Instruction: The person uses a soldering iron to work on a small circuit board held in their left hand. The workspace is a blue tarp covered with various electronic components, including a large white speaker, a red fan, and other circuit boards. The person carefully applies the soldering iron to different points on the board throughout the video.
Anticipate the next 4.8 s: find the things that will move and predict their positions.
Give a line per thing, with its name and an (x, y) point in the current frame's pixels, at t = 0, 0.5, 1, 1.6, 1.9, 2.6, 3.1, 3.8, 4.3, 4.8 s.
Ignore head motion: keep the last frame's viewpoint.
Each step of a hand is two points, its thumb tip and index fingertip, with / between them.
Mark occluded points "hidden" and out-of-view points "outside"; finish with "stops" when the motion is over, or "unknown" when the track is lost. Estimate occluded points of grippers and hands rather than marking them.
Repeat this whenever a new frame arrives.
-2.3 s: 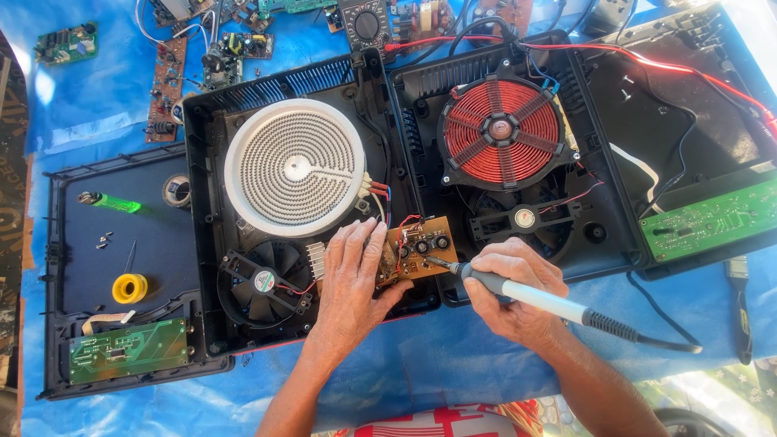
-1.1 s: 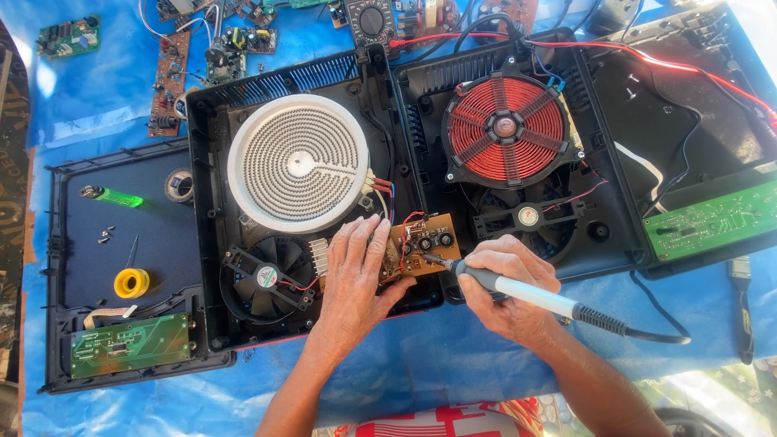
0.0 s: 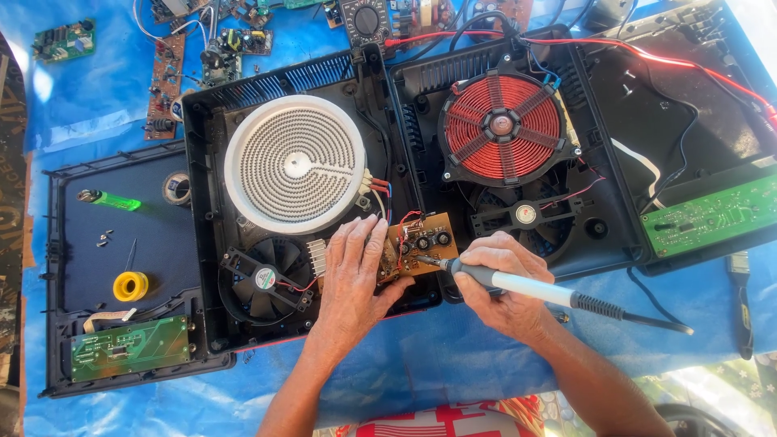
white and grey soldering iron: (515, 284) (521, 283) (514, 284) (524, 282) (527, 283) (537, 280) (537, 279) (542, 279) (547, 282) (549, 288)
right hand: (459, 270)/(461, 260) (466, 269)/(467, 259) (459, 269)/(463, 259) (469, 265)/(471, 257) (471, 267)/(475, 258) (478, 262)/(483, 255) (480, 263)/(484, 256) (484, 259)/(488, 254) (488, 259)/(493, 252) (492, 262)/(494, 256)

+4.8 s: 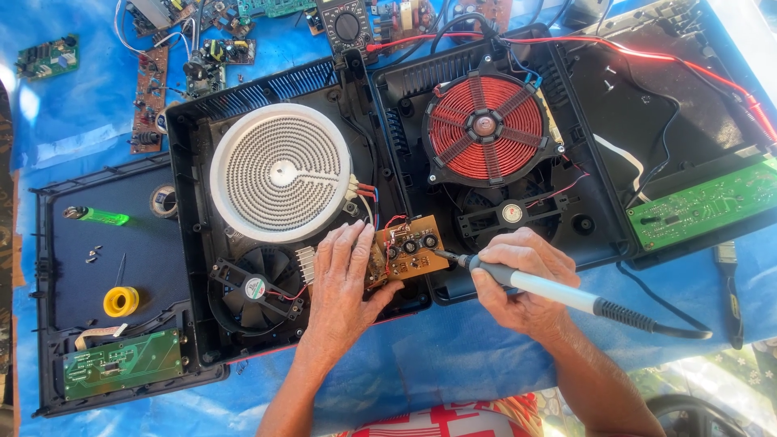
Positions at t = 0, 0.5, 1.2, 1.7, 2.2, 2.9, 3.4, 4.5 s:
white and grey soldering iron: (534, 285) (544, 282) (540, 274) (548, 274) (558, 270) (642, 235) outside hidden
right hand: (477, 262)/(479, 256) (485, 263)/(487, 255) (483, 253)/(487, 248) (491, 254)/(493, 246) (494, 253)/(502, 245) (583, 229)/(574, 212) outside outside

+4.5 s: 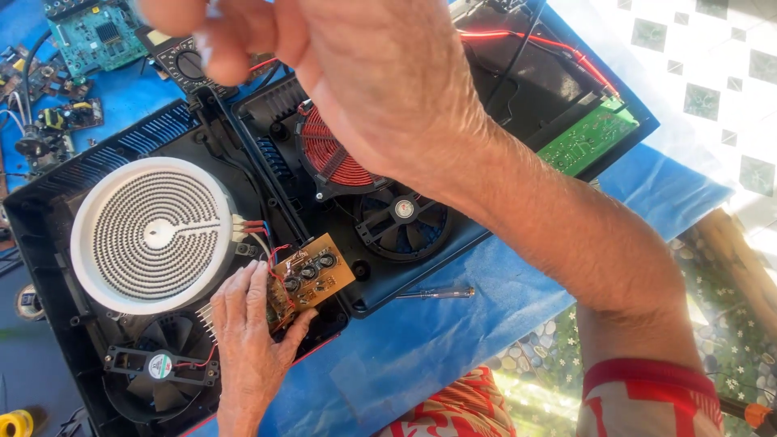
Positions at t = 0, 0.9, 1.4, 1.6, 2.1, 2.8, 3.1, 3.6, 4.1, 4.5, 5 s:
white and grey soldering iron: hidden (336, 236) (363, 247) (382, 260) (413, 265) (388, 286) (391, 283) (394, 282) (406, 269) (408, 264) (424, 258)
right hand: outside (290, 283)/(275, 273) (315, 284)/(314, 256) (325, 290)/(329, 261) (348, 281)/(361, 263) (328, 301)/(332, 280) (328, 299)/(336, 278) (331, 292)/(341, 275) (341, 281)/(352, 265) (346, 275)/(355, 259) (359, 265)/(370, 250)

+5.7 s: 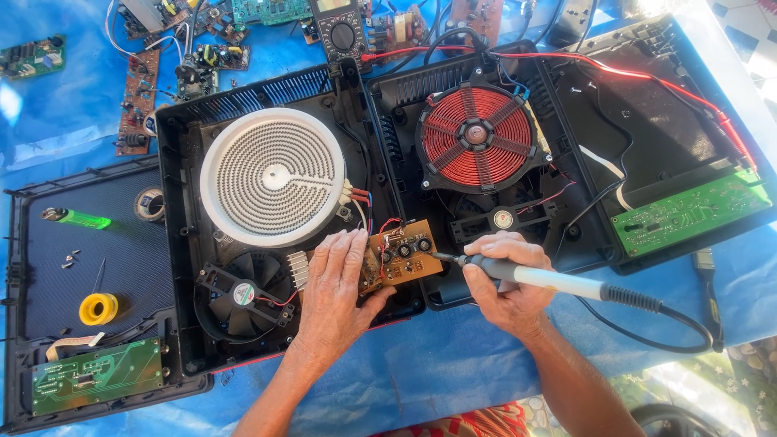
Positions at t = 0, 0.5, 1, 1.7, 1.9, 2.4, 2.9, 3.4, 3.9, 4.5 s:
white and grey soldering iron: (537, 277) (538, 274) (538, 270) (549, 266) (551, 264) (550, 260) (551, 243) (491, 244) (474, 240) (482, 238)
right hand: (462, 262)/(481, 251) (464, 259)/(483, 248) (465, 256)/(484, 245) (476, 250)/(497, 240) (478, 249)/(497, 239) (477, 245)/(498, 237) (470, 235)/(490, 224) (429, 243)/(440, 225) (419, 239)/(421, 222) (423, 239)/(433, 222)

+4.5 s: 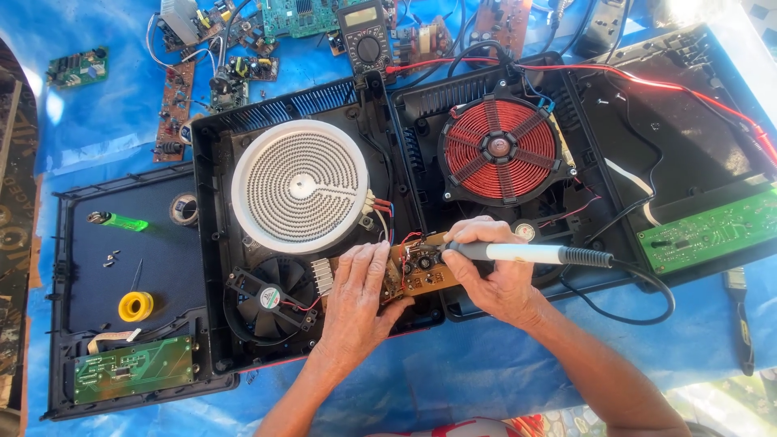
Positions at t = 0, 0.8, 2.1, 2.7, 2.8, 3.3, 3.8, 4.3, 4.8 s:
white and grey soldering iron: (505, 252) (516, 251) (518, 258) (520, 270) (524, 273) (515, 313) (512, 322) (508, 323) (517, 308)
left hand: (409, 301)/(389, 242) (410, 299)/(386, 243) (406, 295)/(388, 247) (402, 293)/(389, 252) stops
right hand: (446, 251)/(456, 236) (453, 254)/(467, 237) (455, 261)/(469, 246) (452, 270)/(464, 257) (456, 272)/(468, 259) (442, 292)/(460, 287) (440, 299)/(455, 293) (437, 301)/(452, 294) (446, 294)/(461, 283)

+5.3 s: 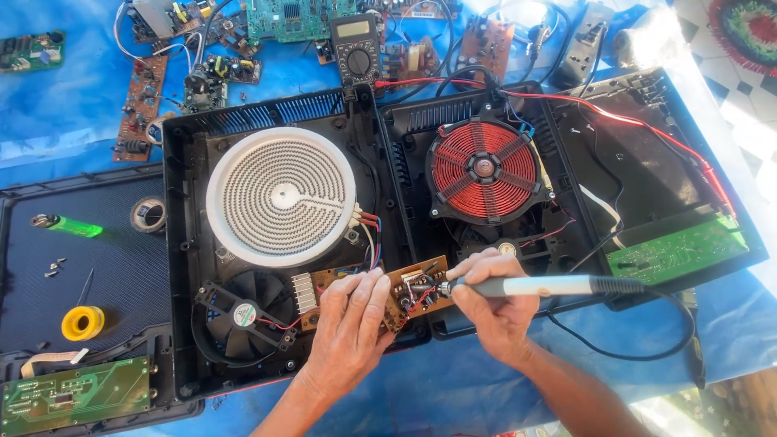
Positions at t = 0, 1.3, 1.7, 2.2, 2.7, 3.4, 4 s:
white and grey soldering iron: (527, 285) (521, 327) (515, 310) (547, 312) (532, 299) (518, 297) (540, 316)
right hand: (455, 294)/(467, 284) (450, 305)/(463, 301) (445, 299)/(453, 291) (471, 295)/(481, 288) (460, 289)/(469, 281) (448, 294)/(456, 284) (468, 297)/(478, 293)

